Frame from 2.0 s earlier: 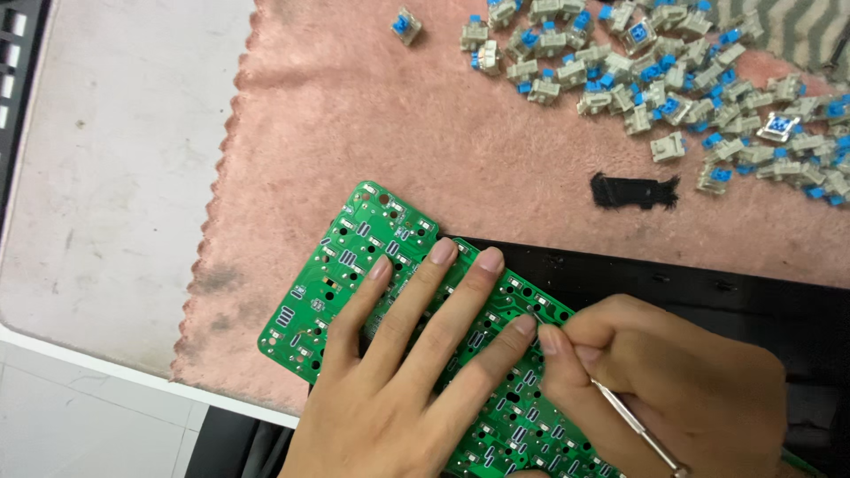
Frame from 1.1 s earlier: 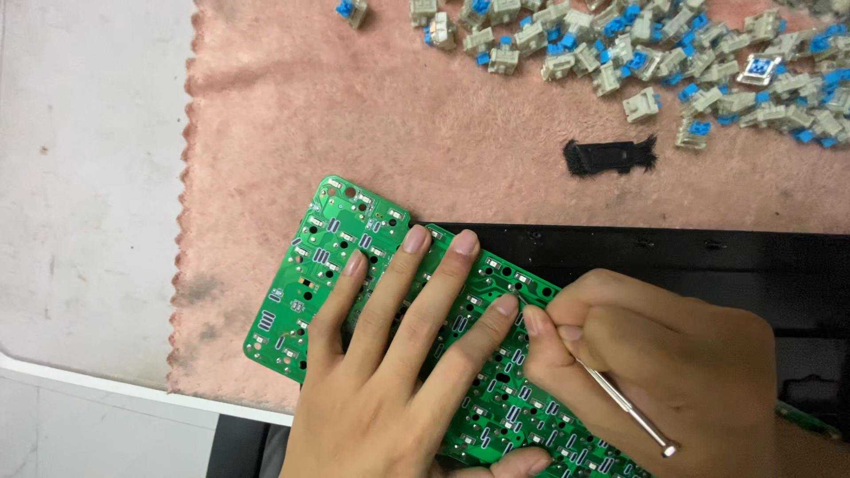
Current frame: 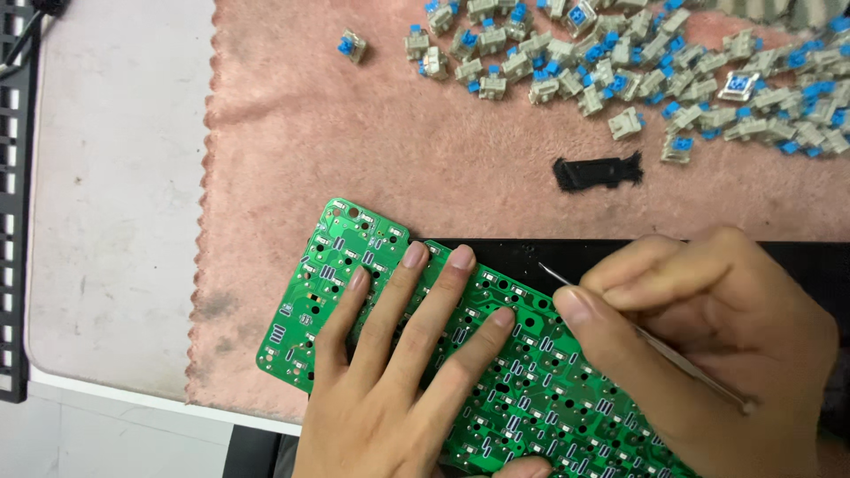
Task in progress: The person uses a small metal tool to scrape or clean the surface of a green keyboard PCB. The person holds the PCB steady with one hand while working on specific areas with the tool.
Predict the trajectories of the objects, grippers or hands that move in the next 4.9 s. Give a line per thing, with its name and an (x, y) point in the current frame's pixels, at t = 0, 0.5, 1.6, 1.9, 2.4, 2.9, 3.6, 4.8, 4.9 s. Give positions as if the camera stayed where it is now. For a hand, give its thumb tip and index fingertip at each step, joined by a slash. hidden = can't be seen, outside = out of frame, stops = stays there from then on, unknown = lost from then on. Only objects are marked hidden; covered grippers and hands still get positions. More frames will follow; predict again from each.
small metal screwdriver: (651, 340) (682, 367) (603, 389) (604, 386) (605, 391) (604, 391) (605, 385) stops
green keyboard PCB: (542, 412) (539, 417) (527, 405) (529, 409) (530, 419) (531, 425) (529, 422) stops
left hand: (555, 472)/(511, 308) outside/(507, 324) (491, 349)/(497, 325) (554, 461)/(498, 325) (552, 476)/(495, 333) outside/(497, 335) outside/(495, 335) (549, 472)/(495, 329) (549, 473)/(495, 331)
right hand: (566, 308)/(619, 313) (586, 350)/(642, 364) (537, 331)/(598, 377) (526, 339)/(625, 367) (525, 336)/(621, 378) (524, 339)/(604, 381) (525, 335)/(619, 378) (520, 339)/(605, 374) (523, 335)/(622, 379)

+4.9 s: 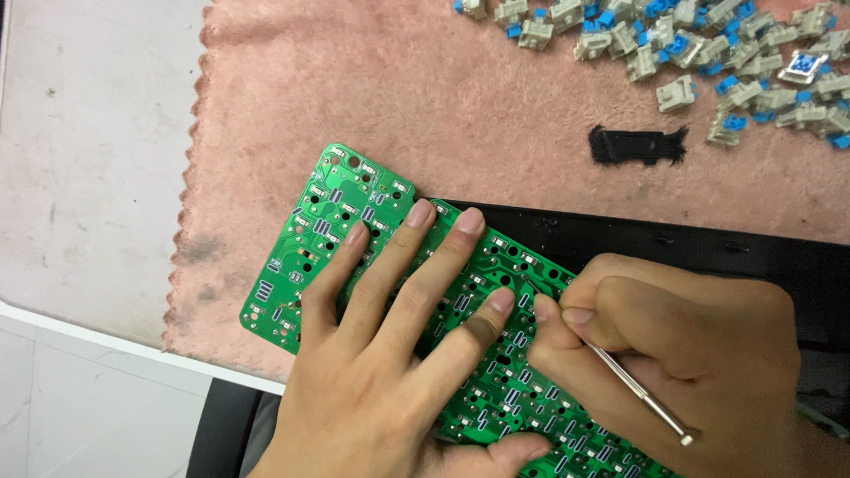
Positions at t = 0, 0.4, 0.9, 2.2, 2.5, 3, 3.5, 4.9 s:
left hand: (556, 454)/(508, 301) (557, 458)/(511, 299) (557, 456)/(510, 298) (556, 454)/(513, 297) (556, 458)/(510, 297) (557, 466)/(506, 300) (553, 472)/(504, 304) (563, 467)/(511, 300)
right hand: (536, 309)/(644, 364) (537, 307)/(636, 361) (541, 309)/(642, 361) (540, 308)/(642, 364) (539, 309)/(655, 363) (537, 310)/(638, 366) (534, 307)/(625, 365) (542, 311)/(647, 362)

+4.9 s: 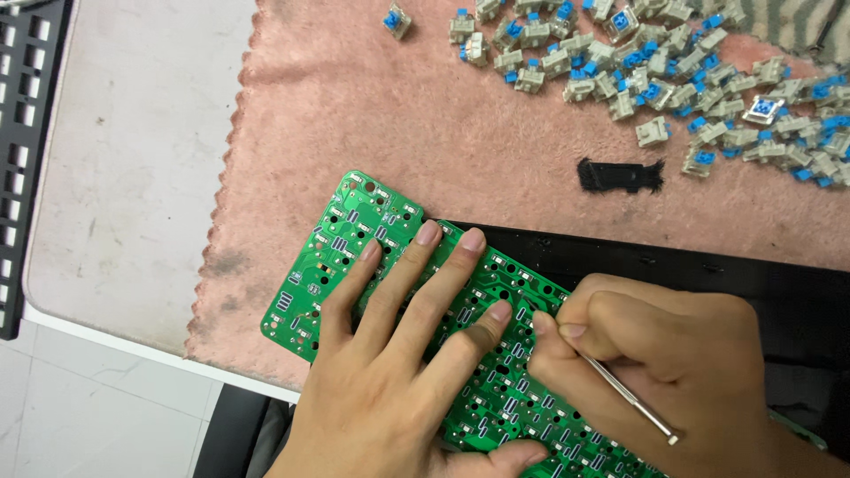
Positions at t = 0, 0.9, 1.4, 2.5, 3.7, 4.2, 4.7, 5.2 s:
small metal screwdriver: (607, 376) (607, 374) (605, 373) hidden (611, 318) (602, 311) (592, 330) (676, 224)
green keyboard PCB: (530, 401) (531, 403) (530, 402) (536, 423) (587, 451) (574, 442) (568, 441) (565, 444)
left hand: (551, 461)/(506, 313) (552, 461)/(503, 313) (552, 461)/(503, 312) outside/(494, 364) (544, 442)/(535, 302) (531, 437)/(531, 305) (527, 445)/(533, 308) (533, 442)/(530, 303)
right hand: (534, 324)/(627, 369) (532, 322)/(625, 371) (532, 320)/(637, 370) (784, 188)/(672, 277) (580, 323)/(576, 296) (587, 321)/(584, 303) (570, 341)/(559, 330) (630, 186)/(629, 147)

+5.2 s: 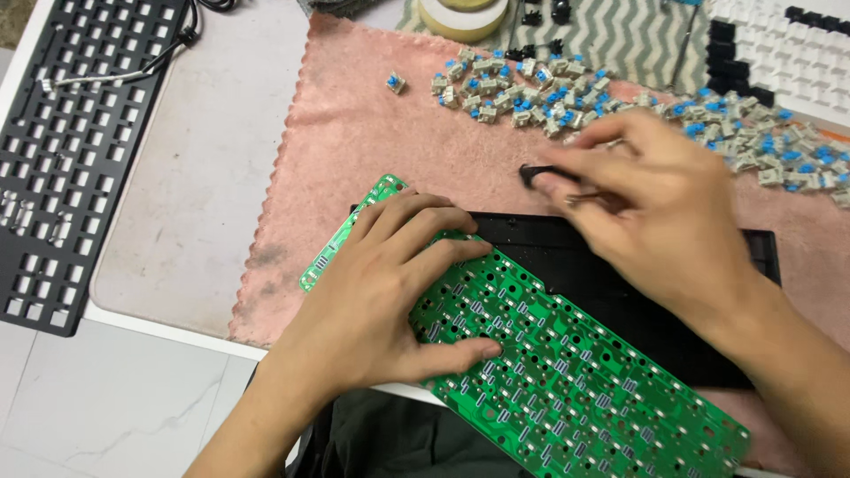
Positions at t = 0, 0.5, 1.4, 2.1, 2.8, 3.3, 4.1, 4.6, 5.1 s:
small metal screwdriver: (579, 199) (611, 256) (596, 279) (571, 301) (575, 296) (570, 293) (565, 289) (589, 287) (604, 309)
green keyboard PCB: (522, 348) (515, 307) (508, 306) (500, 301) (505, 306) (504, 309) (501, 309) (505, 307) (507, 306)
left hand: (500, 349)/(488, 253) (504, 312)/(485, 228) (493, 312)/(474, 235) (487, 304)/(470, 241) (492, 308)/(471, 240) (491, 314)/(469, 242) (489, 310)/(467, 244) (492, 310)/(470, 240) (496, 310)/(471, 239)
right hand: (546, 178)/(540, 154) (610, 227)/(575, 267) (558, 280)/(582, 260) (529, 285)/(550, 291) (521, 278)/(559, 298) (517, 269)/(557, 298) (511, 271)/(554, 299) (535, 276)/(576, 297) (543, 295)/(588, 316)

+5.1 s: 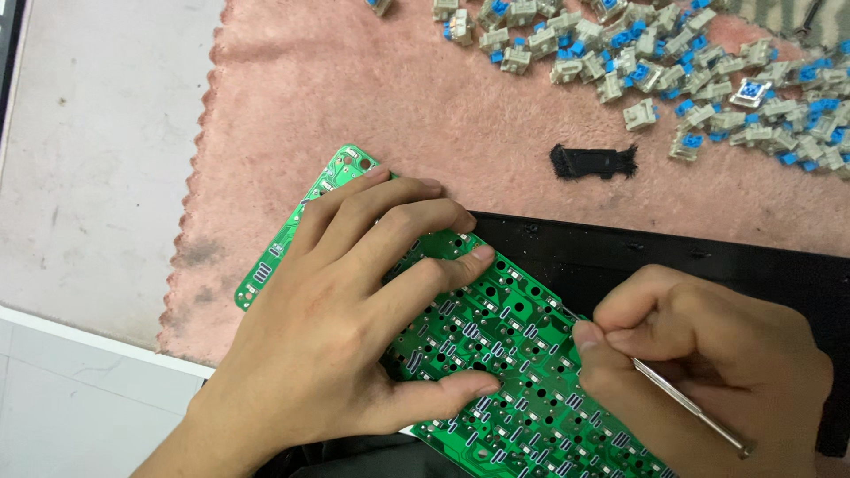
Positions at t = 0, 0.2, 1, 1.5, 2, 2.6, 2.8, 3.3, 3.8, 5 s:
small metal screwdriver: (656, 380) (651, 378) (644, 378) (645, 383) (665, 389) (660, 389) (658, 387) (662, 391) (686, 395) (636, 391)
green keyboard PCB: (523, 382) (527, 383) (529, 385) (532, 385) (539, 387) (540, 390) (539, 390) (539, 388) (541, 394) (528, 389)
left hand: (506, 385)/(479, 267) (507, 383)/(481, 265) (507, 383)/(485, 262) (508, 379)/(486, 265) (516, 386)/(492, 265) (516, 386)/(491, 270) (516, 383)/(490, 268) (515, 381)/(488, 271) (524, 408)/(489, 268) (559, 435)/(531, 290)
right hand: (570, 338)/(632, 386) (571, 330)/(641, 385) (565, 335)/(650, 385) (562, 337)/(654, 384) (577, 336)/(661, 384) (574, 336)/(685, 383) (575, 335)/(676, 381) (579, 340)/(679, 383) (588, 352)/(685, 406) (565, 343)/(643, 394)

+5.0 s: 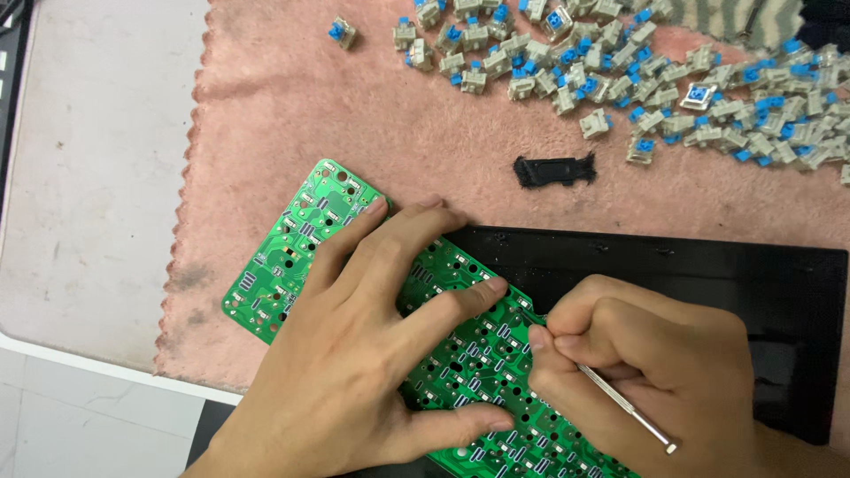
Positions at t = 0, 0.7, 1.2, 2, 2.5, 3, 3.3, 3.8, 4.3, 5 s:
right hand: (534, 341)/(605, 385) (526, 342)/(618, 370) (525, 342)/(613, 372) (524, 340)/(614, 378) (523, 340)/(600, 368) (523, 344)/(588, 361) (529, 336)/(601, 367) (523, 340)/(592, 363) (525, 334)/(597, 366) (526, 343)/(591, 363)

